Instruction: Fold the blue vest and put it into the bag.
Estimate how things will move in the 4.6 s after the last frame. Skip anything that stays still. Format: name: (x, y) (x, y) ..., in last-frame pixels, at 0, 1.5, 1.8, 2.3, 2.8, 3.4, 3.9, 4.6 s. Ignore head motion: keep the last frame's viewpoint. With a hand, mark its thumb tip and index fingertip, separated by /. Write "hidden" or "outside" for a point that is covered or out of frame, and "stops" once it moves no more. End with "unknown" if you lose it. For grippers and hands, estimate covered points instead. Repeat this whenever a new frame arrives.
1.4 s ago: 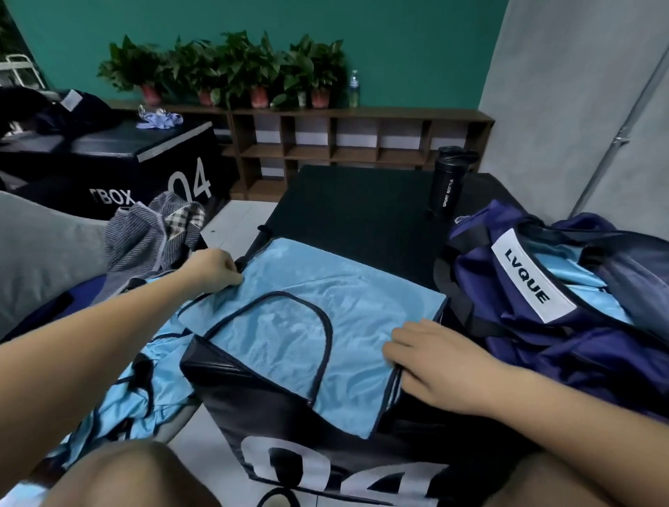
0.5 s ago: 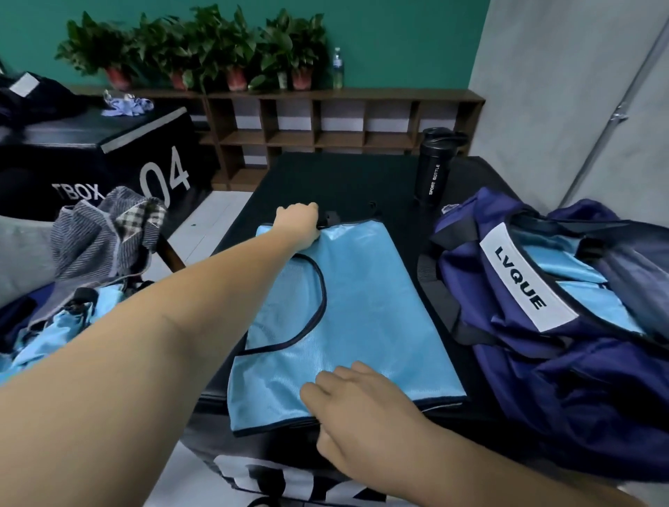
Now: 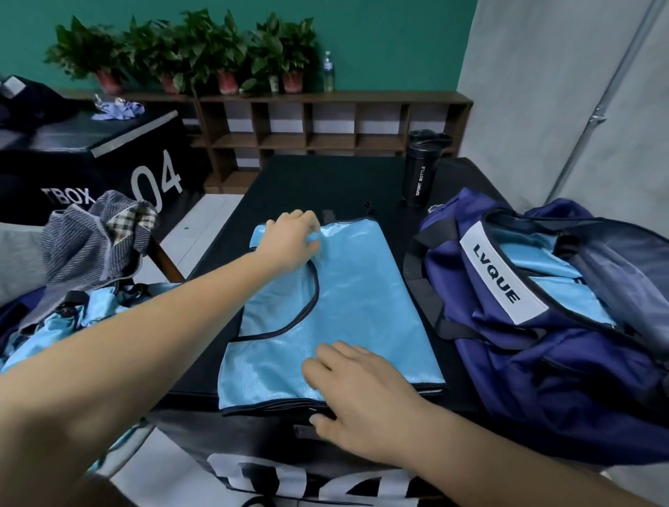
light blue vest with black trim: (332, 308) (316, 303) (319, 339) (323, 309) (329, 301) (327, 304) (322, 301) (292, 301)
left hand: (311, 242)/(314, 233) (272, 370)/(265, 365) (267, 332)/(259, 333) (275, 265)/(271, 266) (283, 258)/(269, 247) (319, 290)/(318, 284) (308, 291)/(306, 264) (244, 289)/(237, 263)
right hand: (315, 420)/(322, 389) (382, 368)/(391, 363) (374, 346)/(381, 343) (379, 280)/(377, 258) (388, 260)/(402, 234) (352, 289)/(337, 277) (351, 283)/(353, 247) (339, 291)/(359, 255)

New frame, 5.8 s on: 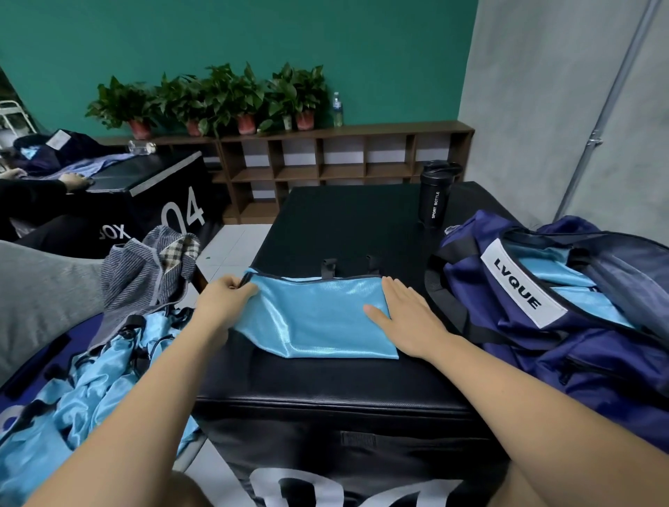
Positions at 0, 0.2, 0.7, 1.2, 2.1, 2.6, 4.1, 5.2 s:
light blue vest with black trim: (319, 316) (328, 316) (352, 319) (350, 312) (351, 314) (352, 310) (356, 334) (452, 321)
left hand: (256, 290)/(242, 295) (291, 276)/(282, 283) (364, 305)/(358, 287) (375, 338)/(378, 300) (353, 355)/(350, 351) (347, 338)/(337, 335) (328, 305)/(307, 319) (405, 272)/(386, 274)
right hand: (369, 307)/(387, 278) (370, 307)/(386, 281) (375, 298)/(386, 282) (379, 296)/(384, 289) (376, 306)/(368, 289) (371, 335)/(386, 337) (387, 305)/(402, 306) (432, 299)/(421, 271)

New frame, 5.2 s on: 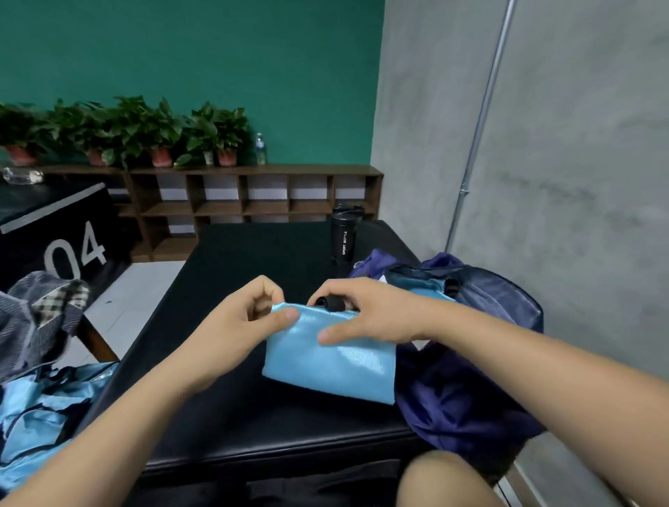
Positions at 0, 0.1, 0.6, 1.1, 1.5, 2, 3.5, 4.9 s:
light blue vest with black trim: (332, 355) (367, 336) (472, 282) (454, 316) (462, 328) (445, 319) (439, 308) (439, 308)
light blue vest with black trim: hidden hidden hidden hidden hidden hidden (15, 440) outside
left hand: (296, 312)/(280, 315) (319, 304)/(309, 301) (437, 308)/(436, 303) (443, 319)/(415, 331) (441, 323)/(441, 315) (420, 325)/(432, 311) (183, 385)/(203, 375) outside
right hand: (320, 335)/(312, 310) (357, 315)/(346, 291) (458, 267)/(452, 247) (436, 306)/(426, 298) (436, 310)/(426, 297) (460, 335)/(437, 307) (259, 375)/(252, 361) (232, 406)/(229, 389)

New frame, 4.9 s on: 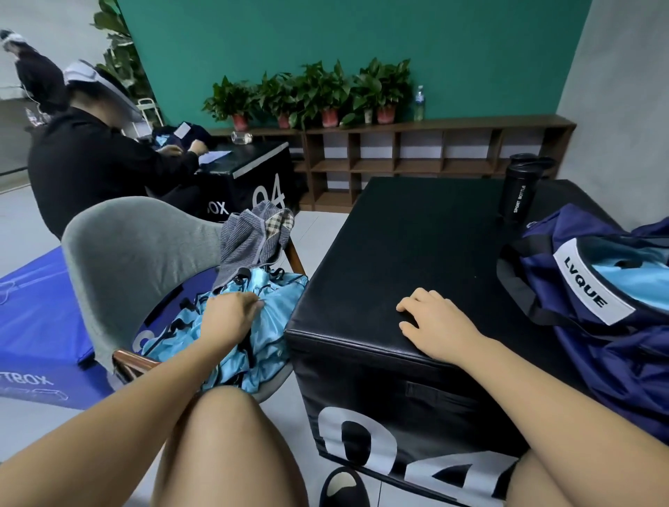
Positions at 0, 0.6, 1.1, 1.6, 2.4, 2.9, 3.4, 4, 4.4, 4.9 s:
light blue vest with black trim: (256, 314) (231, 282) (249, 266) (330, 286) (348, 296) (381, 303) (364, 339) (459, 343) (481, 375) (497, 392)
left hand: (260, 302)/(252, 312) (225, 172)/(222, 186) outside outside outside outside outside/(306, 30) (333, 129)/(333, 156) (410, 203)/(407, 204) (467, 243)/(442, 254)
right hand: (403, 319)/(399, 308) (378, 295)/(374, 288) (315, 259)/(331, 220) (444, 195)/(443, 208) (448, 249)/(451, 252) (352, 372)/(366, 368) (412, 315)/(422, 338) (526, 65)/(548, 76) (510, 64)/(513, 67) (488, 73)/(496, 79)

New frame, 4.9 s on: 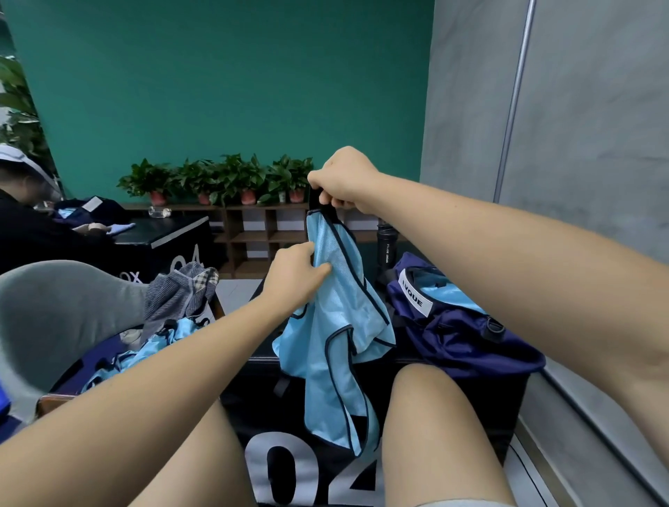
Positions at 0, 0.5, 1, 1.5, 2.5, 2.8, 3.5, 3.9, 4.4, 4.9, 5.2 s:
light blue vest with black trim: (334, 319) (315, 329) (303, 325) (306, 329) (331, 296) (329, 295) (331, 302) (319, 304) (326, 290) (312, 316) (299, 324)
left hand: (327, 263)/(316, 270) (301, 245)/(291, 254) (296, 242)/(289, 249) (288, 253)/(289, 258) (278, 349)/(279, 356) (322, 405)/(324, 420) (262, 327)/(274, 339) (214, 269)/(228, 263) (203, 265)/(215, 232) (177, 204)/(182, 203) (168, 178)/(170, 189)
right hand: (322, 185)/(325, 188) (326, 268)/(339, 269) (330, 345)/(339, 339) (335, 246)/(343, 253) (340, 135)/(346, 131) (338, 140)/(345, 136) (358, 144)/(361, 142) (381, 137)/(385, 137) (414, 128)/(416, 128) (398, 133)/(404, 133) (393, 166)/(396, 154)

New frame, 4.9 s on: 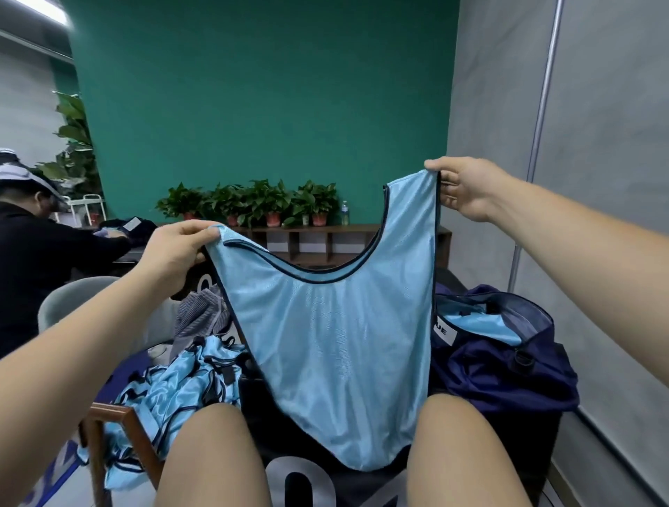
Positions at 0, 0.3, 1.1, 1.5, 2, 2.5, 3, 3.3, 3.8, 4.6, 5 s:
light blue vest with black trim: (340, 340) (327, 347) (332, 339) (339, 331) (341, 351) (337, 347) (341, 362) (340, 365) (340, 365) (340, 357) (331, 355)
left hand: (220, 231)/(224, 230) (215, 208)/(215, 218) (237, 198)/(228, 223) (278, 218)/(260, 229) (286, 259)/(277, 260) (286, 251)/(282, 252) (302, 262)/(297, 259) (310, 267)/(301, 255) (300, 300)/(297, 297) (270, 364)/(256, 371) (260, 362)/(247, 370)
right hand: (424, 169)/(429, 169) (419, 199)/(422, 187) (422, 199)/(429, 206) (408, 214)/(413, 219) (404, 258)/(405, 257) (402, 248)/(396, 249) (389, 262)/(390, 262) (374, 267)/(383, 261) (372, 295)/(373, 293) (407, 355)/(416, 351) (407, 362)/(412, 360)

